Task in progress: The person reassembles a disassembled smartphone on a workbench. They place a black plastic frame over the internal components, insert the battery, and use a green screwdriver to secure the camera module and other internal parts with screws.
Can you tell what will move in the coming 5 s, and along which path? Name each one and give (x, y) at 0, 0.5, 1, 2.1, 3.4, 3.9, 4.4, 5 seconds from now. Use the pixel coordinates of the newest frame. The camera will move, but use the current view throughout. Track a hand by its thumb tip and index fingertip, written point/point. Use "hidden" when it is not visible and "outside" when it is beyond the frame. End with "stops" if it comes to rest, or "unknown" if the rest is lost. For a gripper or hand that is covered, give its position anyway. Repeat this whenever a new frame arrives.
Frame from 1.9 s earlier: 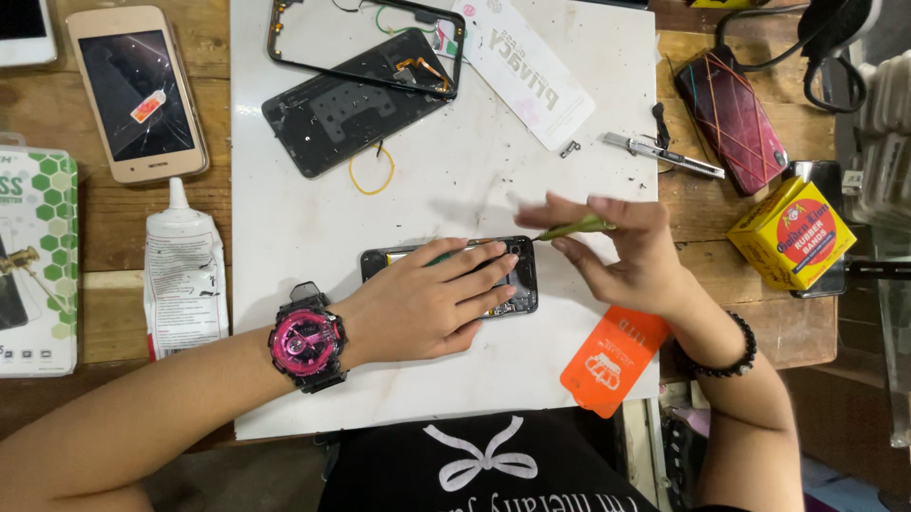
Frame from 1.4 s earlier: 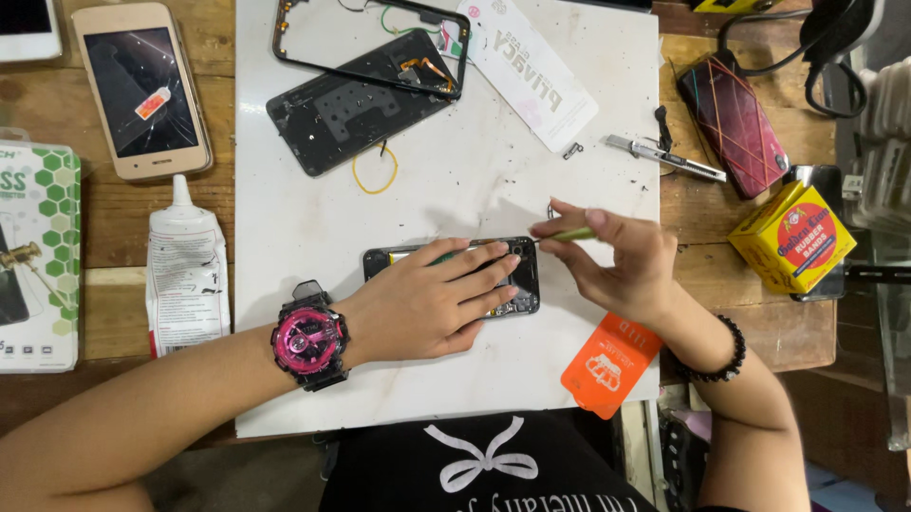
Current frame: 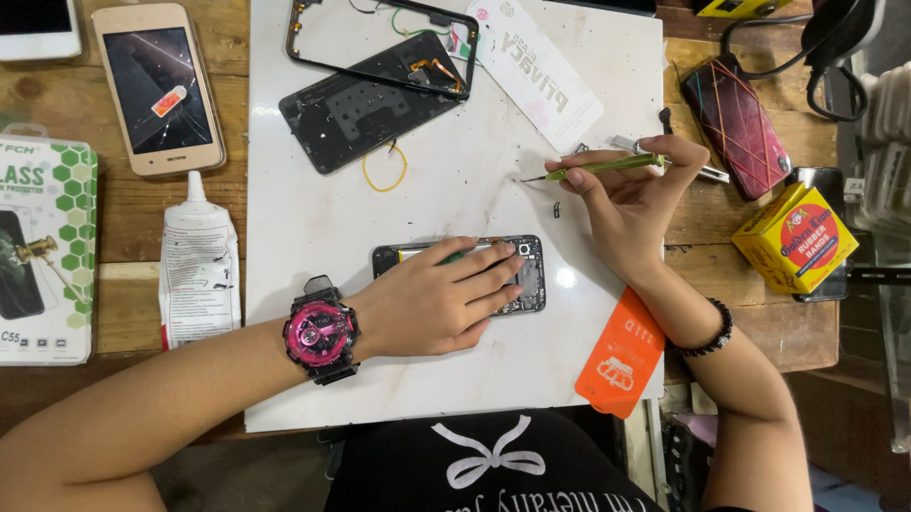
green screwdriver: (598, 166) (605, 188) (589, 191) (570, 236) (560, 225) (543, 233) (557, 232) (565, 219)
right hand: (579, 166)/(635, 154) (585, 194)/(654, 142) (562, 205)/(621, 140) (537, 250)/(603, 214) (527, 238)/(566, 189) (559, 247)/(552, 219) (530, 239)/(568, 201) (557, 230)/(577, 187)

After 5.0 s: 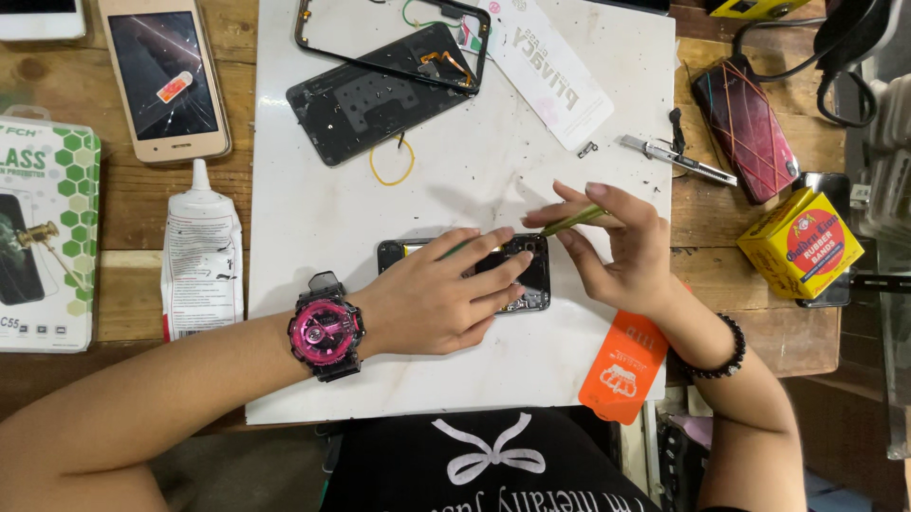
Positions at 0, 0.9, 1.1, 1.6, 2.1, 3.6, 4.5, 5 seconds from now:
green screwdriver: (572, 219) (573, 218) (560, 230) (567, 229) (569, 228) (542, 240) (597, 160) (611, 187)
orange card: (625, 363) (625, 363) (625, 363) (625, 363) (625, 363) (625, 363) (631, 360) (642, 374)
left hand: (490, 319)/(514, 287) (481, 320)/(500, 232) (482, 320)/(497, 235) (480, 321)/(496, 237) (479, 324)/(501, 238) (460, 340)/(477, 248) (462, 334)/(484, 242) (463, 335)/(483, 242)
right hand: (564, 231)/(586, 187) (557, 231)/(588, 194) (547, 237)/(576, 213) (548, 237)/(581, 207) (550, 237)/(584, 208) (520, 269)/(514, 238) (591, 155)/(582, 156) (610, 178)/(598, 188)

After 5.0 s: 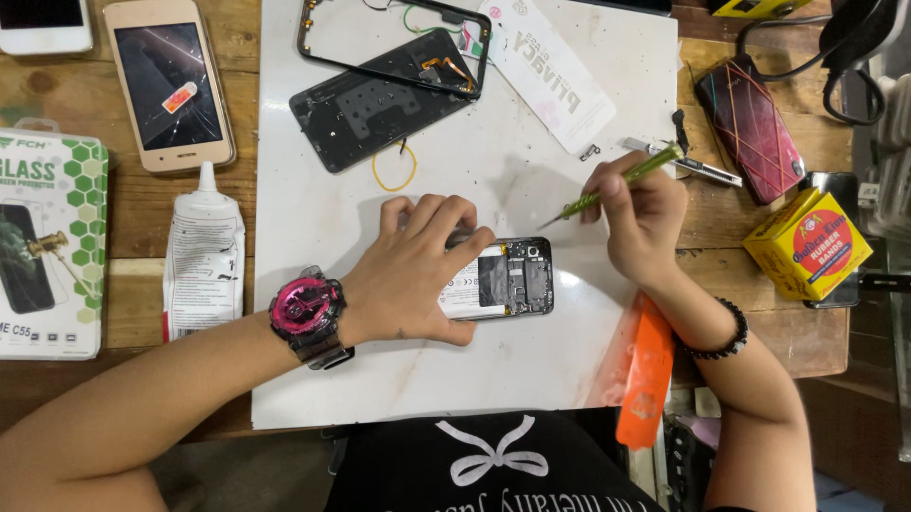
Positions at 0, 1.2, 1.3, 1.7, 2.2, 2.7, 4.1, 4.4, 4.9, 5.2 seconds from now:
green screwdriver: (612, 186) (572, 191) (572, 191) (573, 193) (570, 219) (570, 221) (547, 220) (529, 232) stops
right hand: (611, 178)/(599, 188) (564, 193)/(555, 199) (564, 194)/(555, 200) (565, 194)/(559, 202) (549, 221)/(551, 220) (546, 222)/(555, 220) (511, 242)/(528, 230) (508, 247)/(539, 213) (521, 243)/(552, 218) (534, 248)/(542, 216)

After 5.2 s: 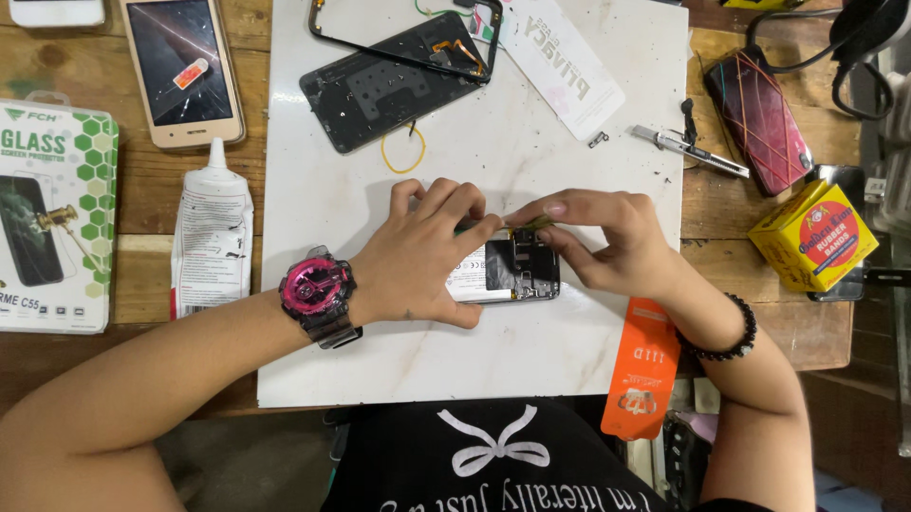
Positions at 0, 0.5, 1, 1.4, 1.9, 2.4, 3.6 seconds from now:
green screwdriver: (537, 223) (547, 219) (536, 222) (543, 218) (544, 219) (539, 222) (626, 158)
right hand: (541, 235)/(551, 200) (532, 226)/(562, 190) (537, 234)/(549, 204) (530, 229)/(553, 189) (547, 242)/(570, 211) (543, 229)/(554, 206) (595, 173)/(672, 113)

